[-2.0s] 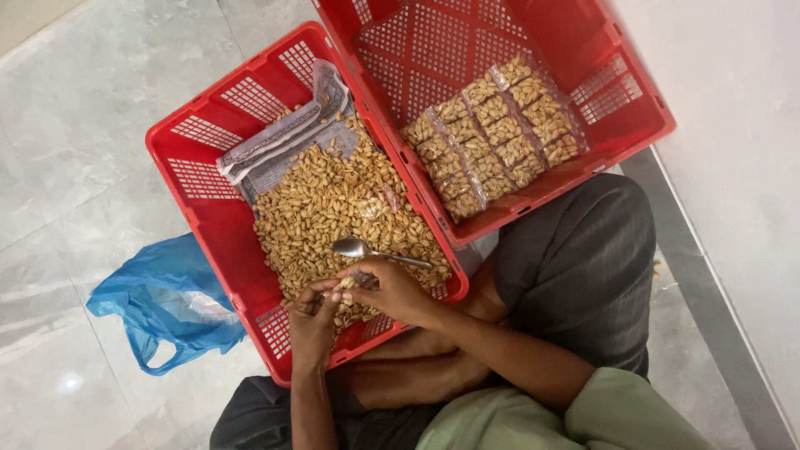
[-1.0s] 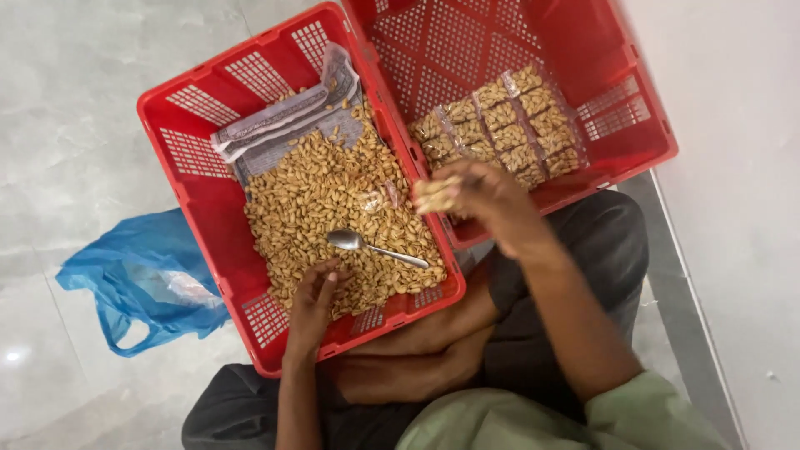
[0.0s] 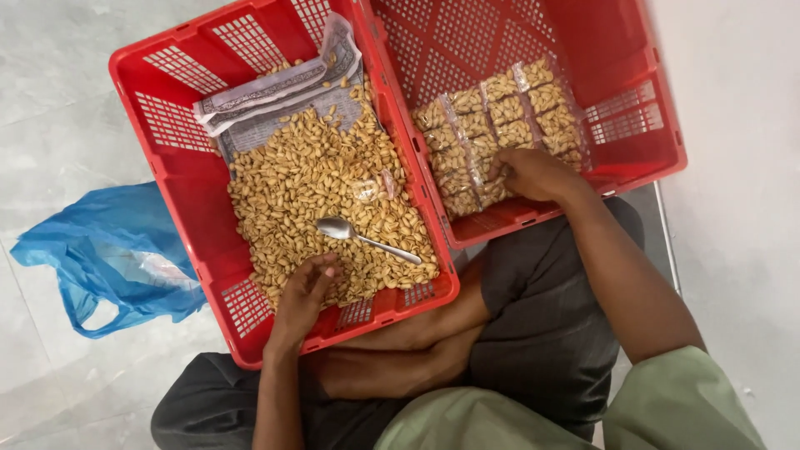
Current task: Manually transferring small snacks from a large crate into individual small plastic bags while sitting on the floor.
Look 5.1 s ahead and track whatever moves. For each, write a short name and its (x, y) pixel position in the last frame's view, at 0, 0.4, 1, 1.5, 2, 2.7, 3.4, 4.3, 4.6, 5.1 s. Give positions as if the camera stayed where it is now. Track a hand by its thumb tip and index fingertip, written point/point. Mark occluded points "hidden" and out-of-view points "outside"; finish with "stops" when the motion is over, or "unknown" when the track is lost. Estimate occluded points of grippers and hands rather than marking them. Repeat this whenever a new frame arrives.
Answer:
small empty clear plastic bag: hidden hidden hidden hidden hidden (133, 359) (8, 393) (52, 435) (78, 412) outside
left hand: (330, 271)/(335, 257) (330, 271)/(334, 257) (323, 276)/(326, 262) (116, 327)/(121, 317) (175, 318)/(167, 312) (121, 365)/(125, 351) (4, 394)/(15, 388) outside/(38, 432) (71, 421)/(73, 409) outside
right hand: (508, 188)/(496, 181) (504, 188)/(495, 176) (526, 131)/(524, 121) (588, 125)/(576, 137) (608, 114)/(591, 127) (536, 203)/(537, 176) (506, 222)/(500, 205) (514, 212)/(507, 193) (504, 214)/(503, 200) (484, 225)/(478, 207)

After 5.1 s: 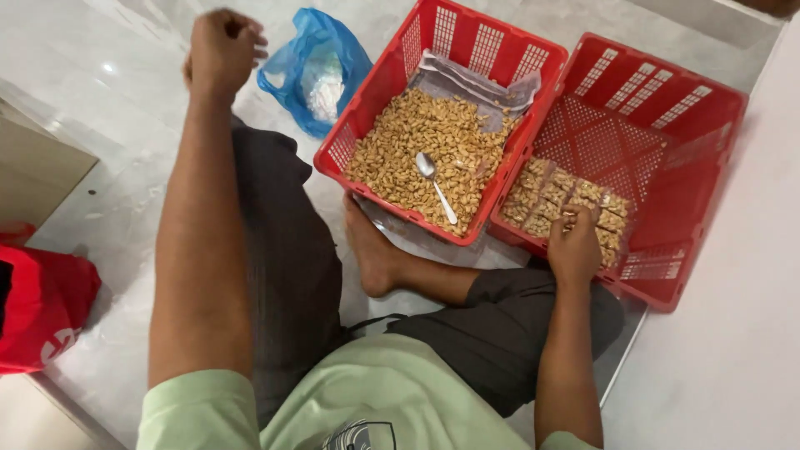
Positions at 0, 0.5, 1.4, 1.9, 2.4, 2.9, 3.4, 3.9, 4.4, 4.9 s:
small empty clear plastic bag: (255, 49) (366, 51) (408, 214) (428, 170) (430, 166) (430, 171) (425, 164) (428, 170) (428, 162) (423, 160)
left hand: (245, 35)/(255, 31) (358, 43)/(367, 41) (401, 214)/(403, 214) (420, 172)/(428, 169) (418, 166)/(433, 147) (428, 173)/(430, 167) (423, 165)/(424, 165) (427, 172)/(422, 172) (422, 169)/(413, 167) (420, 168)/(420, 163)
right hand: (561, 223)/(567, 211) (567, 224)/(571, 211) (562, 242)/(555, 235) (530, 200)/(523, 186) (441, 174)/(439, 168) (434, 178)/(435, 174) (429, 172)/(432, 164) (424, 179)/(430, 168) (438, 168)/(437, 164) (426, 173)/(423, 160)

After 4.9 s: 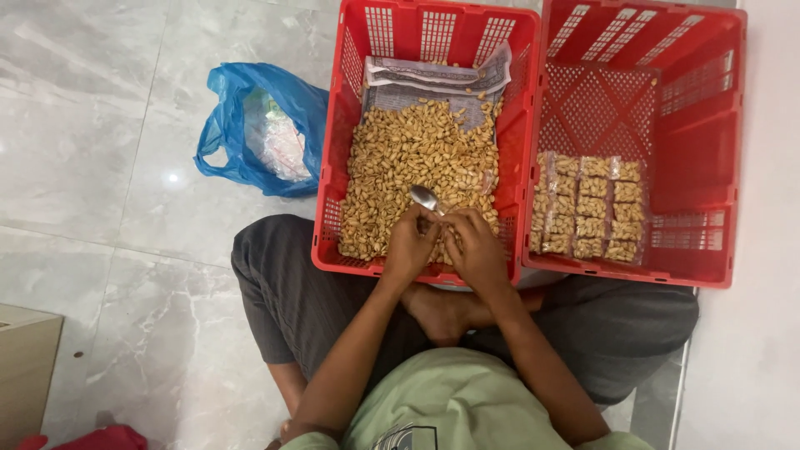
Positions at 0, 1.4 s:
left hand: (440, 229)/(437, 223) (428, 215)/(431, 195)

